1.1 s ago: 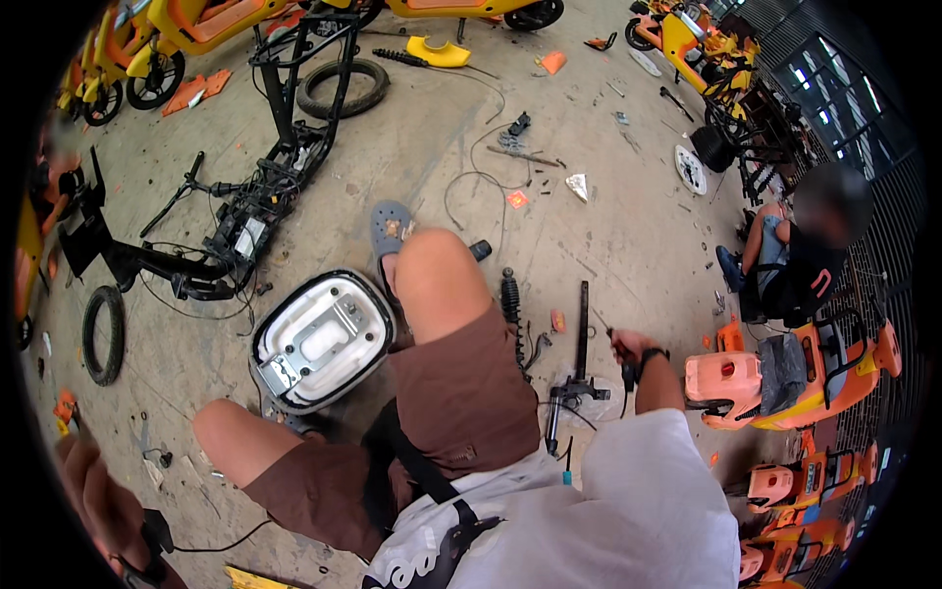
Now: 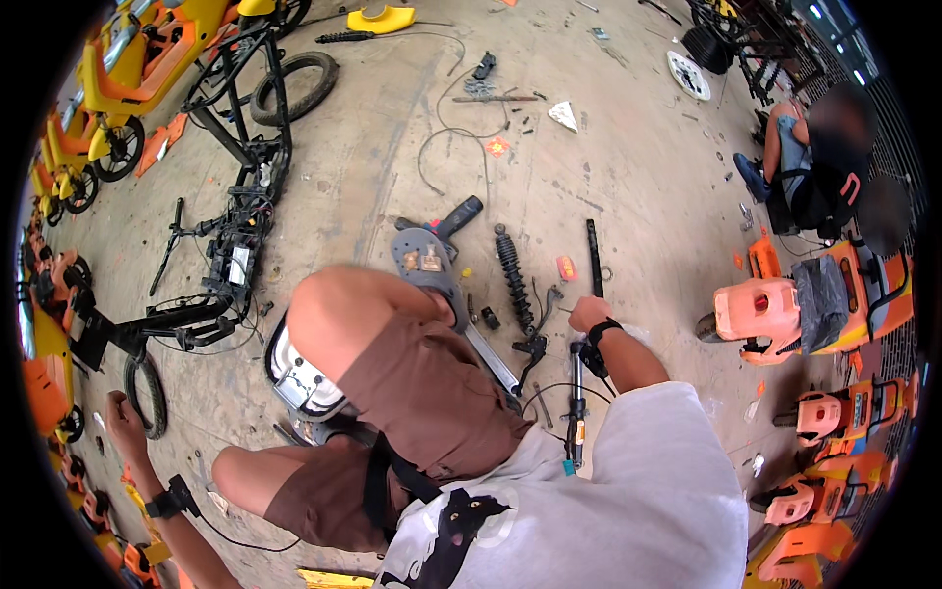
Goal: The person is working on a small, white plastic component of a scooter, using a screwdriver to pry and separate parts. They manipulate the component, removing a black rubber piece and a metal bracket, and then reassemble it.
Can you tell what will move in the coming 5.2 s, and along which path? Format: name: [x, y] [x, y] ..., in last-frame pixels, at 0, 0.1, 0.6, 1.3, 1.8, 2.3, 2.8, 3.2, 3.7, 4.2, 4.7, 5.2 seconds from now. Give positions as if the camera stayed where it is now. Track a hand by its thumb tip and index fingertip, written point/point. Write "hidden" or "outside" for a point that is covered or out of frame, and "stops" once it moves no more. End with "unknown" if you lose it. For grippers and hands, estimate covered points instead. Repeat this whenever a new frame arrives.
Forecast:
thin metal screwdriver bit: [565, 311] [562, 307] hidden hidden hidden [716, 133] [722, 141] hidden hidden hidden hidden hidden
left hand: [122, 400]/[122, 397] [135, 416]/[135, 415] [237, 426]/[237, 426] [208, 331]/[213, 327] [609, 33]/[604, 33] [582, 8]/[578, 8] [592, 41]/[580, 42] [597, 29]/[590, 30] outside outside [767, 88]/[772, 88] [782, 143]/[779, 145]
right hand: [576, 314]/[580, 313] [572, 306]/[577, 303] [585, 334]/[596, 338] [612, 316]/[619, 321] [713, 198]/[714, 211] [716, 131]/[717, 133] [718, 137]/[721, 141] [705, 165]/[705, 172] [716, 147]/[712, 153] [717, 88]/[706, 93] outside outside/[564, 5]

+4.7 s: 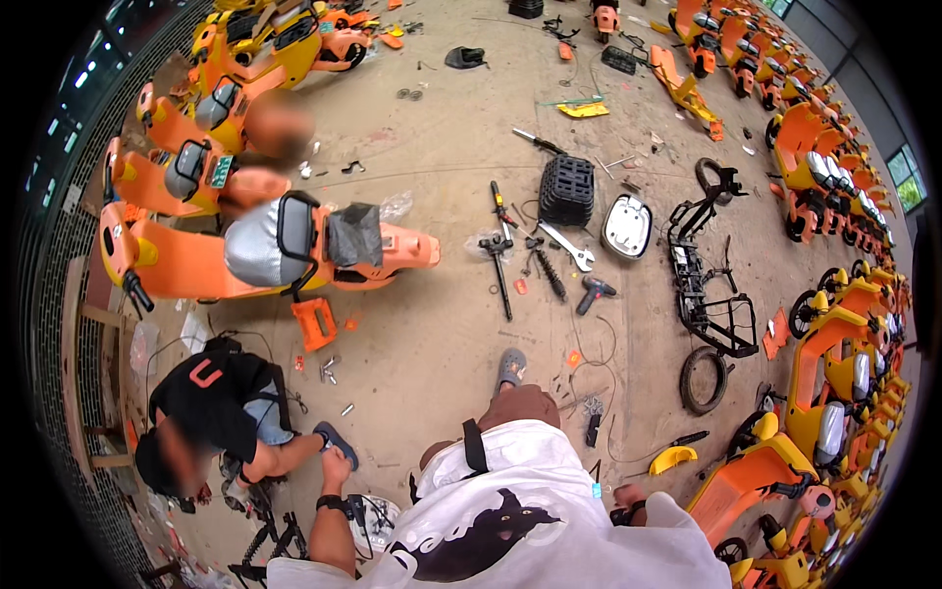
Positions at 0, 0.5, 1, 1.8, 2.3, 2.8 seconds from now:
thin metal screwdriver bit: hidden hidden hidden [667, 356] [706, 216] [657, 205]
left hand: [348, 460]/[342, 460] [394, 356]/[400, 353] [412, 271]/[412, 270] [602, 177]/[599, 178] [684, 126]/[684, 129] [668, 173]/[668, 175]
right hand: [617, 486]/[618, 486] [619, 355]/[618, 346] [570, 441]/[568, 438] [674, 357]/[667, 360] [714, 221]/[708, 221] [662, 209]/[657, 206]

